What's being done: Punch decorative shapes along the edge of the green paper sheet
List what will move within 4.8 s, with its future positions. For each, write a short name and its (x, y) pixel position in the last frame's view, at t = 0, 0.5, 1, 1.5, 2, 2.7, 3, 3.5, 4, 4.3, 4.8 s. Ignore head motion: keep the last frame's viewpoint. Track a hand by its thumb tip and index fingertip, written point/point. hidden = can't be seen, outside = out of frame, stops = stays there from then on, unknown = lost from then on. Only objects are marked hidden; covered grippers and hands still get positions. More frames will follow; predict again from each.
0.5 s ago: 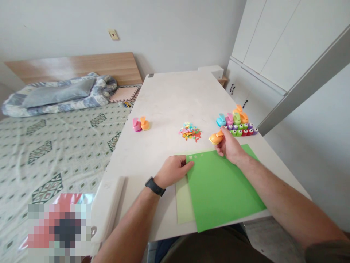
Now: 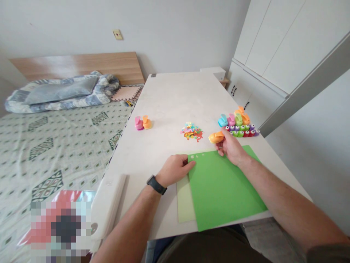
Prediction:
orange craft punch: (216, 137) (216, 138) (216, 138) (216, 138) (216, 137) (217, 136) (220, 136) (222, 136) (221, 137) (221, 138) (223, 139)

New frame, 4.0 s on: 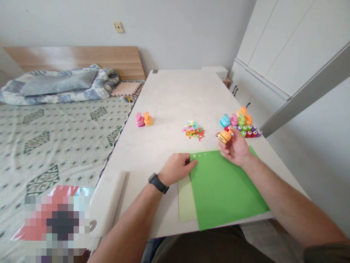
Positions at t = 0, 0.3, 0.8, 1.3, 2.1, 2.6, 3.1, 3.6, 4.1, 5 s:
orange craft punch: (225, 137) (225, 137) (227, 139) (229, 137) (227, 139) (227, 141) (228, 140) (225, 142) (219, 132) (163, 125)
bright green paper sheet: (227, 184) (227, 185) (227, 185) (227, 185) (227, 184) (227, 184) (227, 184) (227, 185) (227, 187) (227, 194)
right hand: (230, 127)/(220, 135) (229, 127)/(219, 134) (231, 128)/(220, 136) (231, 129)/(219, 137) (230, 128)/(219, 137) (229, 130)/(222, 137) (228, 130)/(224, 137) (230, 128)/(220, 138) (228, 123)/(222, 130) (154, 119)/(164, 122)

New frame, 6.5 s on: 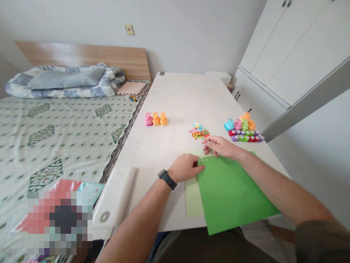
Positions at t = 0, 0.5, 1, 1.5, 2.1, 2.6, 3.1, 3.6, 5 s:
orange craft punch: (246, 116) (246, 116) (247, 110) (249, 105) (218, 145) (219, 148) (218, 153) stops
right hand: (204, 142)/(204, 145) (221, 126)/(221, 128) unknown

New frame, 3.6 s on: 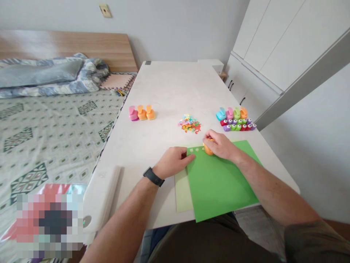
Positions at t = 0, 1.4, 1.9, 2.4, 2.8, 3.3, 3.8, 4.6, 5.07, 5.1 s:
orange craft punch: (208, 148) (208, 148) (209, 148) (212, 137) (215, 133) (202, 120) (189, 121) (156, 115) stops
bright green paper sheet: (222, 179) (223, 179) (223, 180) (223, 179) (223, 179) (224, 180) (223, 180) (217, 183) stops
right hand: (204, 140)/(205, 142) (206, 136)/(204, 143) (206, 136)/(205, 143) (214, 126)/(210, 132) (218, 122)/(214, 128) (205, 110)/(204, 112) (191, 107)/(191, 115) (155, 114)/(159, 111) (150, 111)/(157, 111) (150, 111)/(157, 111)

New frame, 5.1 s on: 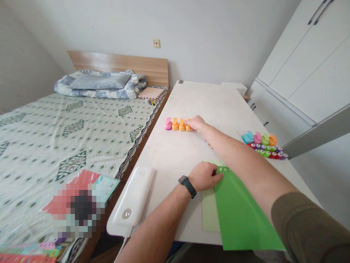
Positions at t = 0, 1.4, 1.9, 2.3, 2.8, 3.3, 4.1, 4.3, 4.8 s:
bright green paper sheet: (247, 207) (258, 219) (258, 219) (261, 218) stops
left hand: (222, 175)/(214, 180) (223, 187)/(217, 186) (222, 189)/(214, 188) stops
right hand: (184, 123)/(189, 124) (242, 169)/(239, 169) (243, 176)/(239, 170) (238, 172)/(238, 168) (231, 162)/(229, 163) (227, 151)/(220, 153) (237, 143)/(228, 149) (245, 149)/(237, 159) (248, 149)/(236, 152)

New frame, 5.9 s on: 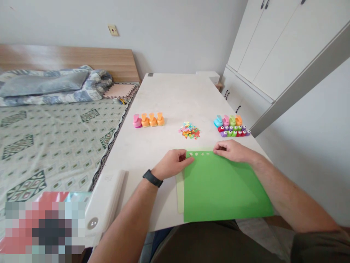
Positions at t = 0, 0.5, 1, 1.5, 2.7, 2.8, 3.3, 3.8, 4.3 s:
blue craft punch: (218, 121) (218, 121) (215, 116) (208, 139) (206, 150) stops
bright green paper sheet: (223, 185) (220, 183) (219, 182) (217, 180) stops
right hand: (214, 152)/(215, 154) (216, 124)/(217, 123) (213, 115)/(216, 114) (205, 137)/(210, 136) (203, 144)/(201, 146) (203, 143)/(202, 146) stops

